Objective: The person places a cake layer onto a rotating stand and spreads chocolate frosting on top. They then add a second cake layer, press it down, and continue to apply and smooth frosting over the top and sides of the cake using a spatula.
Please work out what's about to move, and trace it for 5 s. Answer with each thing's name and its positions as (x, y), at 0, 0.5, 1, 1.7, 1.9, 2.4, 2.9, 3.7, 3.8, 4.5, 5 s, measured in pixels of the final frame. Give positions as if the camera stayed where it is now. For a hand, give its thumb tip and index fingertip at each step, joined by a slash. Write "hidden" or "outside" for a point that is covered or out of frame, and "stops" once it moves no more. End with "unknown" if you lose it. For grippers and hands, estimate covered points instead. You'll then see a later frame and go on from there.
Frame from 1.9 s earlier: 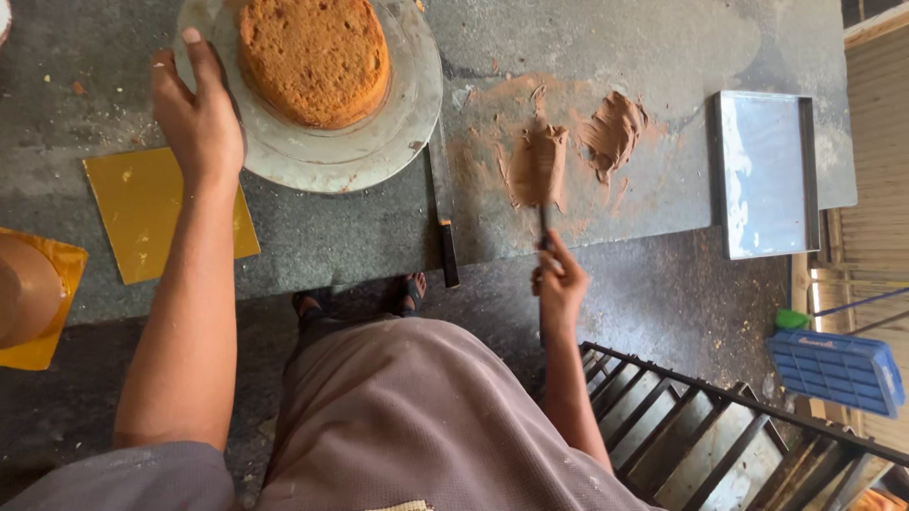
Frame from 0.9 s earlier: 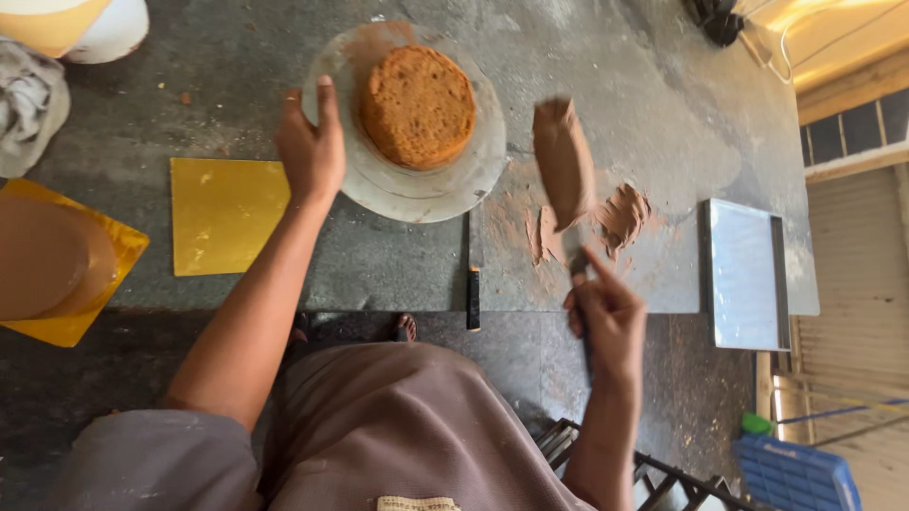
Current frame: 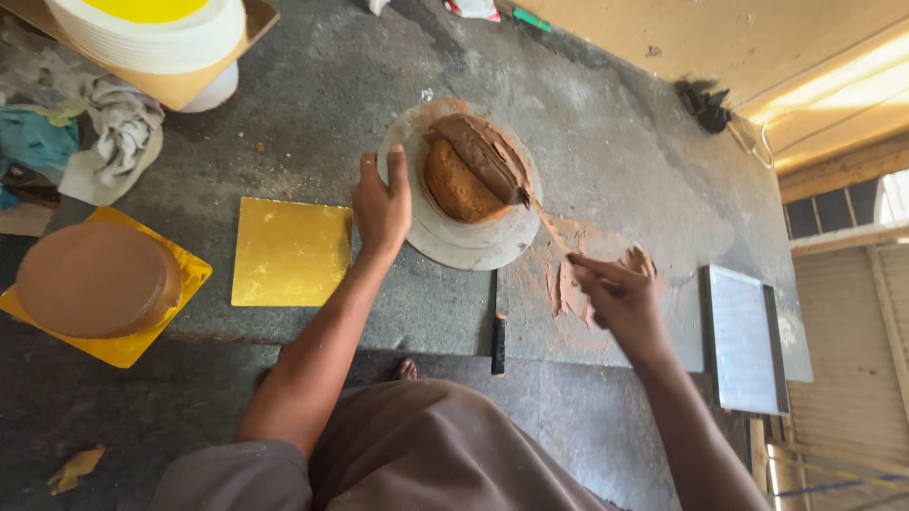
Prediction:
long metal icing spatula with blue handle: (543, 217) (543, 252) (580, 240) (573, 269) (597, 249) (576, 274) (598, 257) (577, 288) (592, 272) (574, 285) (560, 273)
round metal cake turntable: (462, 185) (469, 189) (475, 179) (476, 205) (484, 198) (488, 199) (489, 202) (493, 208) (489, 212) (491, 207) (484, 205)
round layered sponge cake: (473, 170) (482, 174) (487, 164) (490, 190) (495, 184) (503, 186) (504, 187) (500, 194) stops
left hand: (399, 151)/(384, 158) (394, 159)/(397, 163) (412, 221)/(414, 231) (449, 277)/(449, 285) (416, 226)/(416, 237) (455, 268)/(456, 276) (449, 267)/(448, 278) (440, 256)/(439, 279) (417, 220)/(414, 248) (505, 327)/(508, 335) (435, 265)/(431, 267)
right hand: (580, 276)/(574, 259) (563, 274)/(561, 264) (591, 277)/(590, 264) (593, 298)/(585, 291) (603, 288)/(599, 278) (597, 304)/(590, 298) (607, 302)/(601, 288) (597, 313)/(588, 304) (600, 309)/(596, 297) (587, 317)/(582, 315) (573, 300)/(563, 307)

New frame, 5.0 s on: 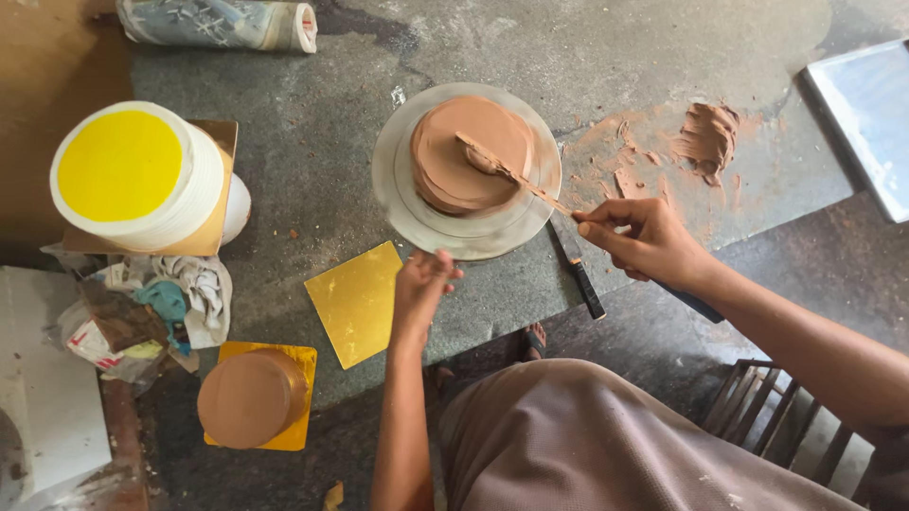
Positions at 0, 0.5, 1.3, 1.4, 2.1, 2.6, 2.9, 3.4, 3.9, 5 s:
long metal icing spatula with blue handle: (564, 210) (667, 174) (662, 240) (615, 255) (644, 250) (693, 218) (714, 213) (684, 270) (618, 173) (551, 109)
round metal cake turntable: (467, 172) (465, 172) (454, 170) (457, 175) (448, 176) (434, 172) (452, 178) (449, 173) (454, 166) (502, 159)
round layered sponge cake: (472, 153) (464, 155) (450, 154) (453, 159) (447, 157) (438, 150) (461, 157) (457, 156) (461, 142) (514, 135)
left hand: (445, 253)/(447, 252) (448, 224)/(435, 212) (448, 236)/(452, 223) (454, 234)/(455, 221) (454, 234)/(463, 232) (488, 237)/(492, 243) (470, 229)/(474, 238) (492, 234)/(491, 237) (474, 228)/(483, 243) (476, 206)/(483, 207)
right hand: (586, 232)/(582, 240) (681, 221)/(675, 200) (659, 284)/(670, 257) (625, 289)/(632, 261) (657, 281)/(656, 275) (702, 242)/(705, 229) (718, 234)/(727, 209) (679, 286)/(690, 267) (637, 200)/(628, 178) (596, 108)/(552, 111)

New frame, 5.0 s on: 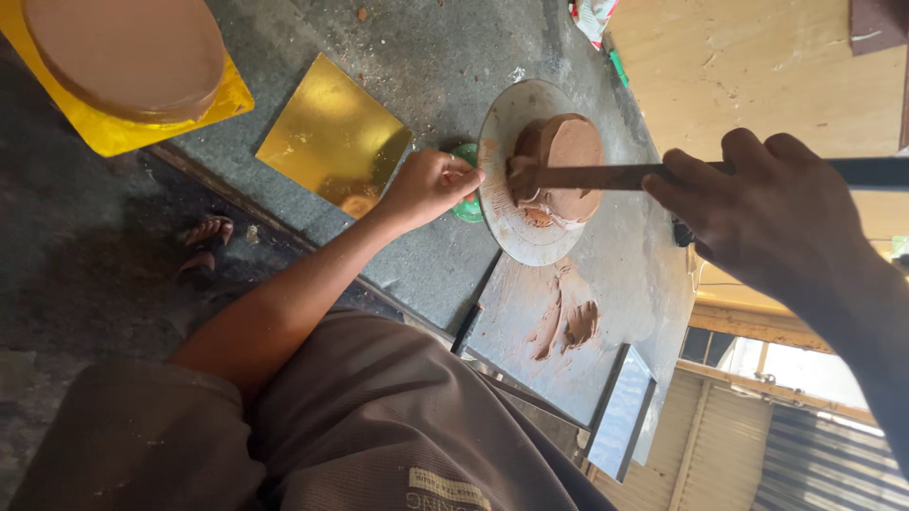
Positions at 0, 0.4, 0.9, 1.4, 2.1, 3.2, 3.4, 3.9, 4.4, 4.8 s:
long metal icing spatula with blue handle: (668, 177) (688, 168) (675, 170) (705, 177) (704, 184) (706, 150) (705, 198) (697, 200) (662, 177) (658, 176)
round metal cake turntable: (533, 173) (537, 174) (543, 186) (535, 182) (535, 173) (535, 180) (534, 173) (531, 175) (542, 193) (545, 200)
round layered sponge cake: (560, 169) (561, 168) (561, 183) (544, 168) (545, 159) (549, 172) (551, 164) (548, 167) (556, 186) (557, 193)
left hand: (480, 180)/(473, 188) (480, 161)/(471, 174) (476, 200)/(465, 212) (468, 148)/(454, 159) (465, 173)/(453, 182) (467, 164)/(448, 191) (466, 158)/(448, 186) (465, 140)/(448, 163) (487, 241)/(469, 253) (484, 182)/(470, 199)
right hand: (693, 206)/(666, 179) (688, 201)/(655, 169) (685, 211)/(705, 191) (685, 227)/(716, 214) (674, 257)/(688, 246) (693, 206)/(715, 189) (694, 244)/(714, 236) (687, 253)/(707, 242) (686, 229)/(699, 211) (685, 232)/(700, 194)

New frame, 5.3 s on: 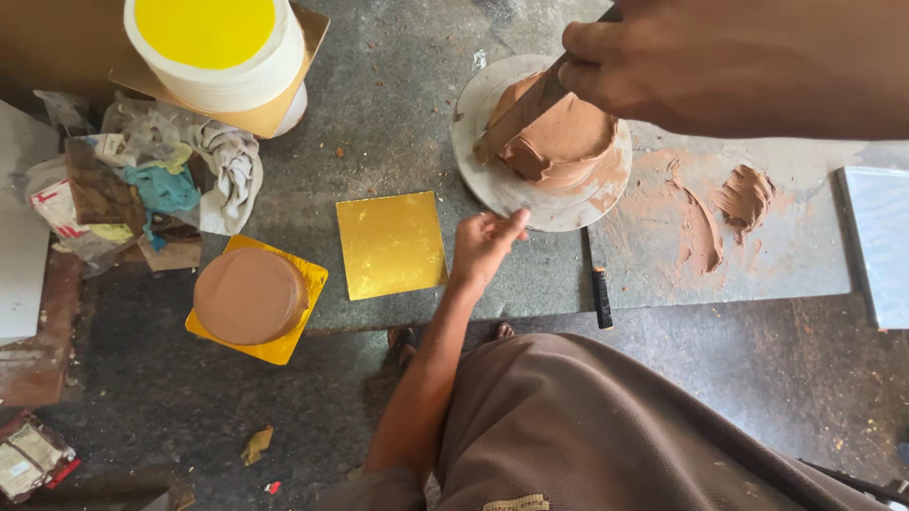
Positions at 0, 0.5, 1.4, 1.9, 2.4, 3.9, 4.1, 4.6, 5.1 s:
long metal icing spatula with blue handle: (565, 71) (613, 84) (636, 81) (639, 91) hidden (636, 99) (655, 92) (664, 102) (663, 98)
round metal cake turntable: (541, 143) (551, 143) (534, 146) (538, 155) (544, 159) (535, 162) (538, 158) (520, 165) (522, 166)
round layered sponge cake: (552, 128) (553, 129) (533, 127) (529, 137) (549, 146) (531, 143) (532, 140) (515, 147) (512, 146)
left hand: (525, 217)/(519, 235) (502, 197)/(498, 212) (480, 181)/(478, 212) (487, 188)/(483, 231) (467, 172)/(460, 208) (503, 218)/(506, 242) (494, 210)/(490, 227) (490, 226)/(486, 235) (484, 226)/(484, 237)
right hand: (634, 89)/(590, 55) (682, 122)/(689, 103) (689, 133)/(703, 115) (659, 148)/(656, 126) unknown

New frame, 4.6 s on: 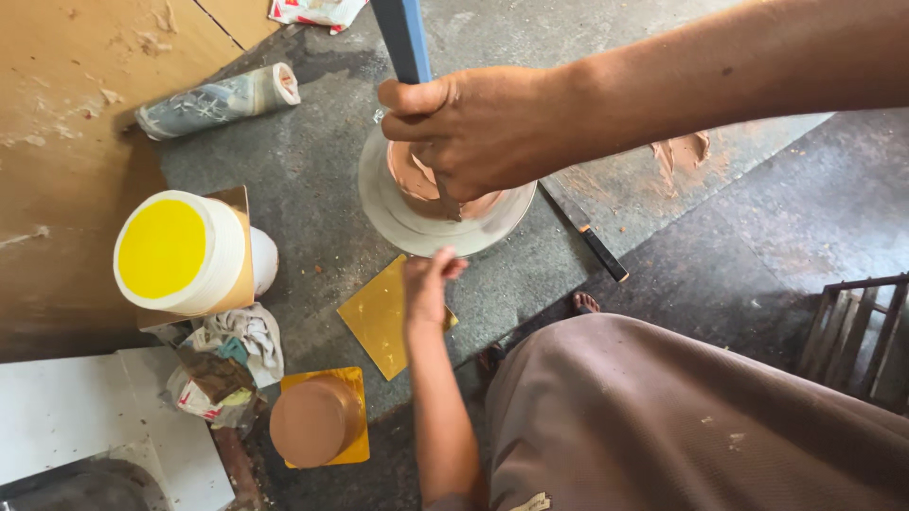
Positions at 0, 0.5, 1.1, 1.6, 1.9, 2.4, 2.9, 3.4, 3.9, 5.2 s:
long metal icing spatula with blue handle: (429, 121) (432, 114) (437, 115) (439, 127) (450, 127) (468, 118) (688, 18) (707, 196) (717, 169) (625, 167)
round metal cake turntable: (446, 180) (450, 179) (459, 183) (456, 187) (461, 186) (461, 183) (464, 183) (433, 171) (446, 171) (443, 176)
round layered sponge cake: (432, 169) (430, 169) (434, 174) (433, 184) (441, 178) (448, 174) (456, 171) (423, 165) (435, 166) (442, 159)
left hand: (449, 248)/(457, 254) (446, 250)/(455, 257) (387, 228)/(395, 218) (415, 246)/(425, 232) (413, 240)/(420, 255) (389, 241)/(407, 250) (391, 219)/(408, 221) (393, 245)/(396, 230) (410, 245)/(426, 229) (453, 243)/(483, 241)
right hand: (490, 168)/(500, 143) (503, 156)/(507, 135) (494, 163)/(487, 146) (499, 168)/(469, 149) (509, 168)/(485, 147) (536, 156)/(532, 142) (733, 33)/(707, 16) (741, 257)/(733, 223) (725, 208)/(730, 179) (655, 201)/(652, 186)

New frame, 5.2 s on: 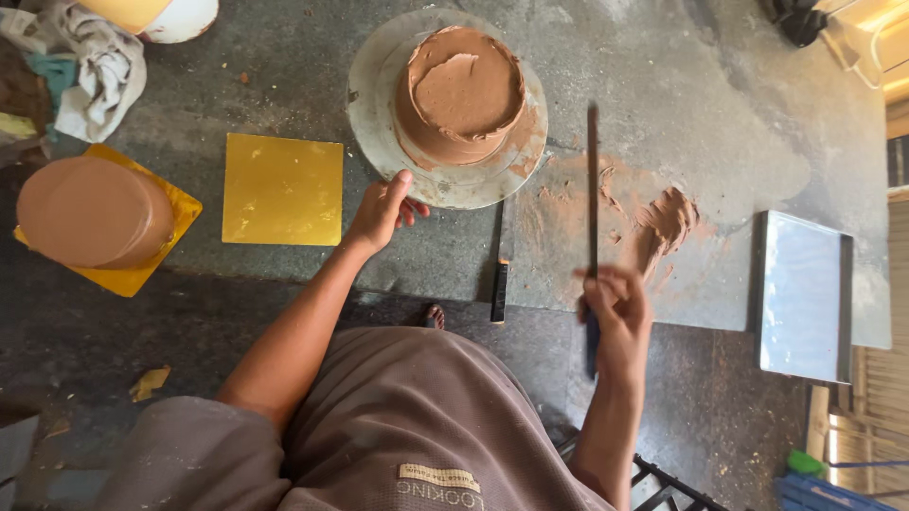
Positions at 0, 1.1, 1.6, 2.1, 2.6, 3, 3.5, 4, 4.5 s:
long metal icing spatula with blue handle: (592, 241) (560, 164) (601, 150) (590, 177) (547, 193) (542, 202) (663, 249) (560, 250) (568, 252)
round layered sponge cake: (460, 94) (469, 94) (473, 91) (473, 100) (474, 101) (476, 102) (475, 94) (459, 99) (461, 95)
left hand: (403, 173)/(423, 198) (422, 165)/(427, 196) (436, 191)/(438, 209) (398, 172)/(408, 181) (384, 136)/(390, 148) (438, 201)/(443, 213) (420, 168)/(414, 205) (402, 158)/(401, 189) (404, 166)/(410, 192)
right hand: (591, 285)/(597, 272) (588, 203)/(584, 179) (610, 197)/(606, 173) (597, 215)/(594, 188) (585, 230)/(579, 207) (569, 242)/(564, 218) (643, 276)/(660, 269) (537, 264)/(567, 246) (542, 254)/(552, 239)

